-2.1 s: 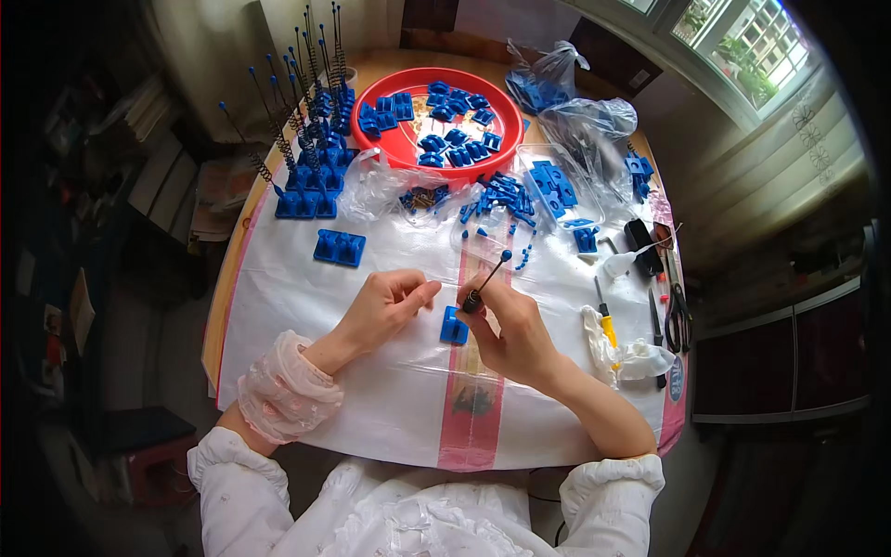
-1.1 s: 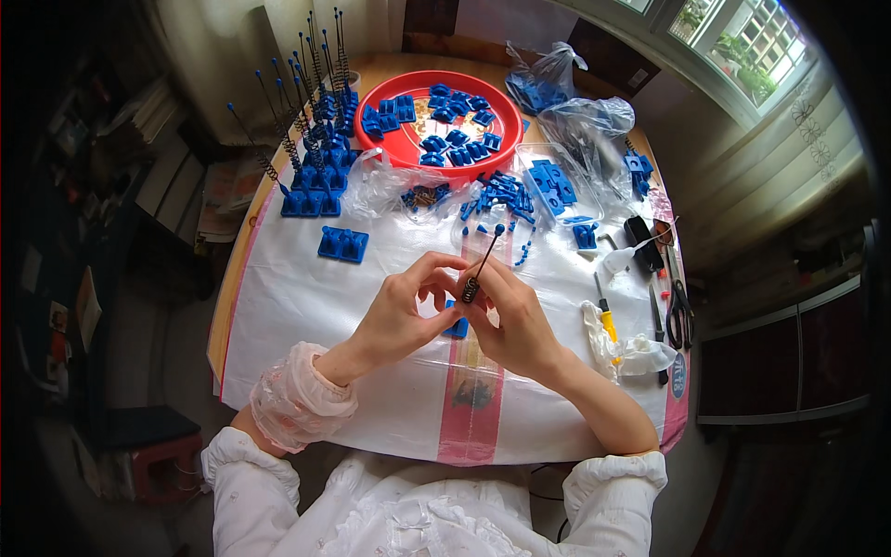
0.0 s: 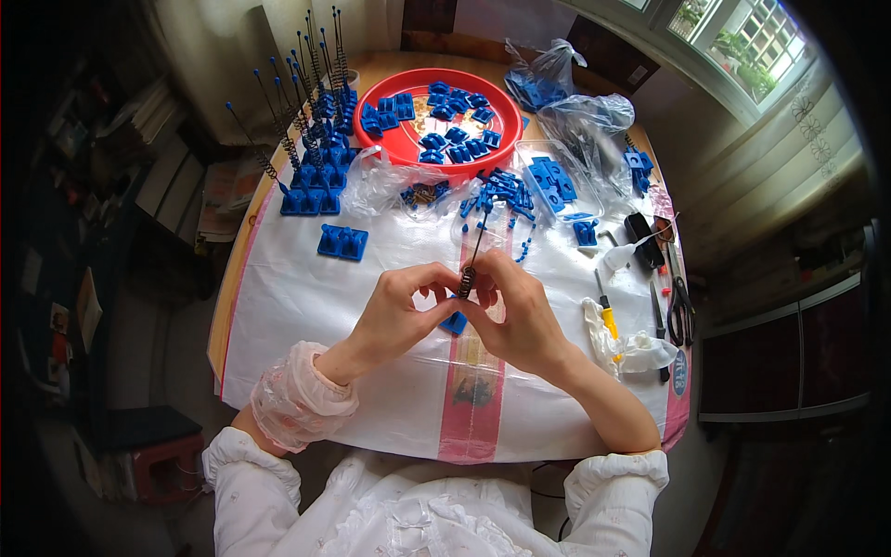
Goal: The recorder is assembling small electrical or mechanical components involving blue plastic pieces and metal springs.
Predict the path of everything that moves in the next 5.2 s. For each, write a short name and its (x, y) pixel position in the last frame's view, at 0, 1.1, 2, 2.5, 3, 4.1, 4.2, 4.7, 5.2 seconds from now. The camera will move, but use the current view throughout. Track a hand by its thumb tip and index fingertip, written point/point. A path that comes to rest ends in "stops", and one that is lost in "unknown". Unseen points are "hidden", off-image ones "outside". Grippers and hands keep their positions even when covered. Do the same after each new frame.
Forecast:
black coil spring rod with blue tip: (469, 272) (459, 265) (450, 257) (450, 253) (443, 255) stops
white glue bottle with thin nozzle: (620, 256) (620, 256) (620, 259) (597, 284) (579, 305) stops
left hand: (459, 303)/(465, 287) (455, 298)/(458, 282) (450, 289)/(452, 276) (450, 291)/(452, 269) (444, 291)/(449, 268) stops
right hand: (461, 305)/(469, 277) (634, 270)/(658, 243) (611, 254)/(618, 251) (592, 284)/(593, 280) (574, 305)/(570, 307) (571, 297)/(565, 307) stops

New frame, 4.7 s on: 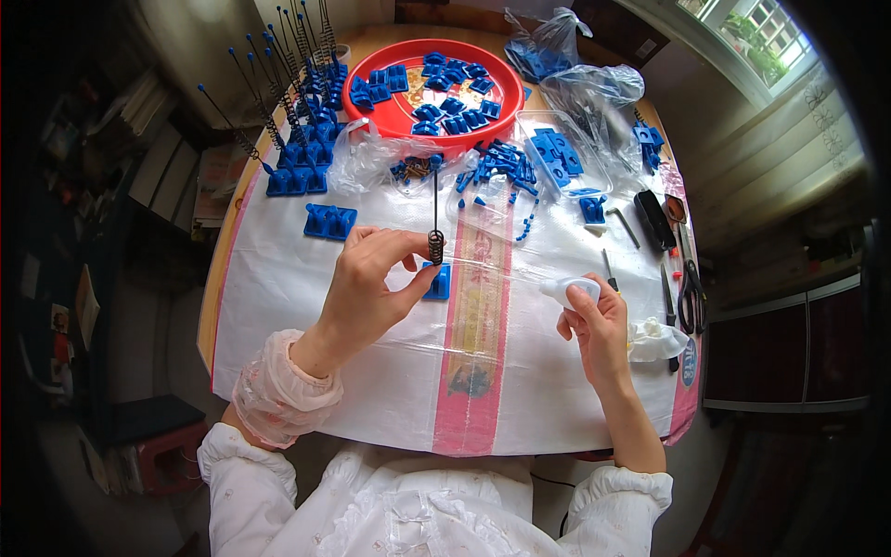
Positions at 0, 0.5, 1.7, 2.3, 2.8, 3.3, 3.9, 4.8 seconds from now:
white glue bottle with thin nozzle: (576, 291) (578, 291) (582, 289) (628, 258) (588, 242) (575, 228) (578, 229) (581, 235)
right hand: (571, 283)/(568, 293) (572, 287)/(567, 292) (574, 283)/(571, 290) (637, 246)/(632, 261) (591, 228)/(592, 245) (578, 215)/(579, 235) (576, 218)/(575, 231) (574, 224)/(569, 231)

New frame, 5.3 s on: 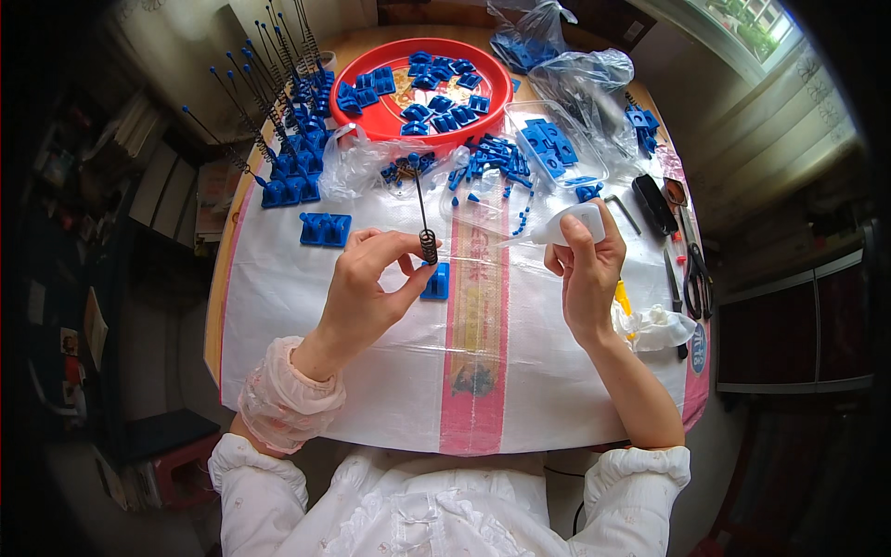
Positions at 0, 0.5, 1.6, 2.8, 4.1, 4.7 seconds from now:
white glue bottle with thin nozzle: (575, 226) (574, 226) (575, 226) (585, 222) (580, 247) (597, 242)
right hand: (565, 216)/(561, 222) (564, 218)/(563, 223) (564, 217)/(564, 224) (579, 211)/(577, 220) (575, 236)/(575, 239) (592, 229)/(592, 240)

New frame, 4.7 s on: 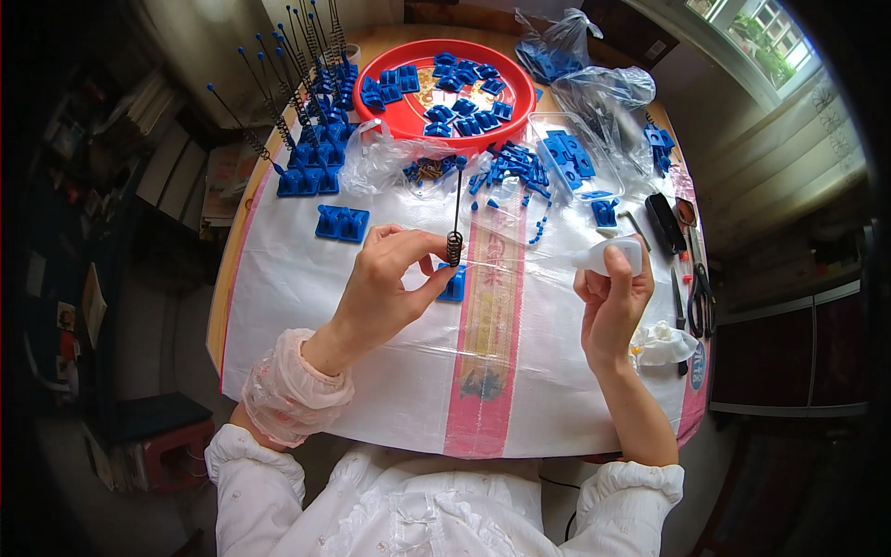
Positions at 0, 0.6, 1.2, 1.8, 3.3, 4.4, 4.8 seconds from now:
white glue bottle with thin nozzle: (614, 256) (626, 236) (612, 213) (561, 185) (582, 178) (564, 177) (557, 177)
right hand: (610, 244)/(609, 254) (642, 227)/(630, 230) (618, 197)/(614, 207) (558, 169)/(564, 182) (585, 162)/(576, 169) (552, 164)/(553, 163) (542, 168)/(545, 164)

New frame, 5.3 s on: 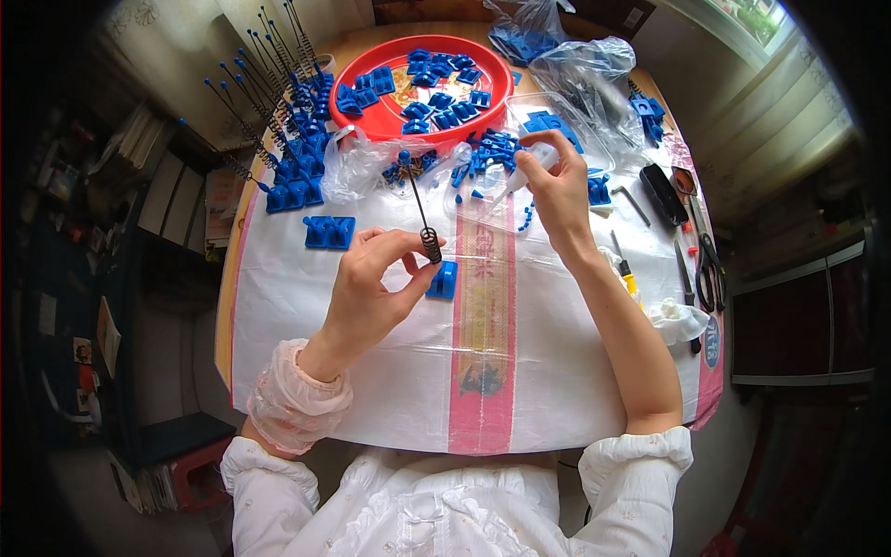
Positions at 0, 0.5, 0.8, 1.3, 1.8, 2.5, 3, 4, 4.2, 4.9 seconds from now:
black coil spring rod with blue tip: (427, 231) (427, 231) (428, 231) (427, 232) (429, 230) (428, 227) (426, 227) (433, 228) (436, 226) (446, 225)
white glue bottle with thin nozzle: (535, 160) (531, 161) (532, 160) (538, 157) (613, 134) (685, 186) (656, 210) (631, 211) stops
left hand: (430, 270)/(439, 247) (430, 270)/(439, 247) (430, 270)/(439, 247) (431, 269)/(438, 249) (431, 270)/(439, 248) (431, 267)/(439, 246) (431, 266)/(438, 244) (434, 269)/(439, 242) (436, 267)/(438, 223) (436, 265)/(427, 209)
right hand: (517, 153)/(520, 147) (512, 155)/(516, 147) (513, 155)/(516, 146) (521, 149)/(522, 142) (620, 116)/(615, 122) (691, 181)/(683, 171) (647, 213)/(659, 199) (654, 236)/(668, 222) (547, 261)/(547, 245) (446, 263)/(446, 248)

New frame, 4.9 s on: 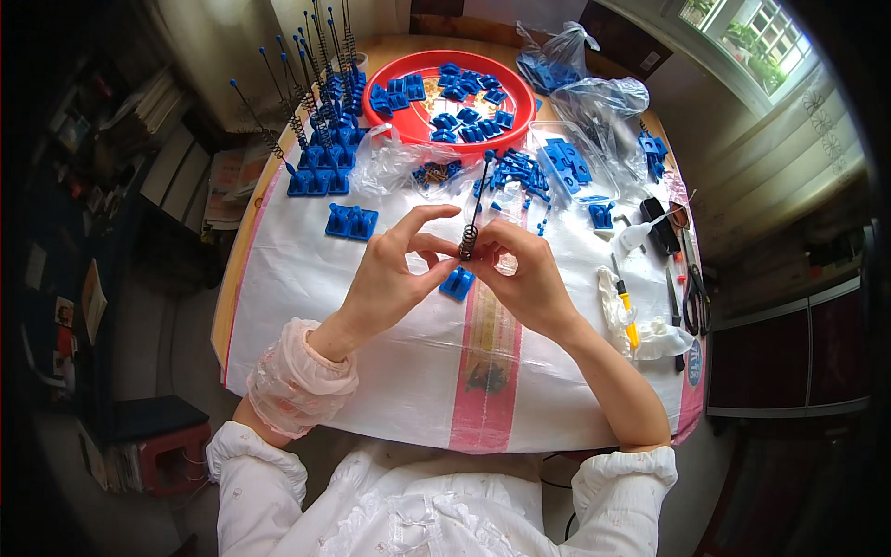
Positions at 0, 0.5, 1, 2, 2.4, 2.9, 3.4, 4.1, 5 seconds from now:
black coil spring rod with blue tip: (472, 228) (475, 228) (487, 226) (492, 225) (494, 224) stops
left hand: (458, 264)/(457, 212) (445, 268)/(452, 232) (460, 293)/(458, 258) (459, 289)/(454, 270) (461, 290)/(456, 267) (462, 286)/(459, 265) (460, 285)/(460, 262) stops

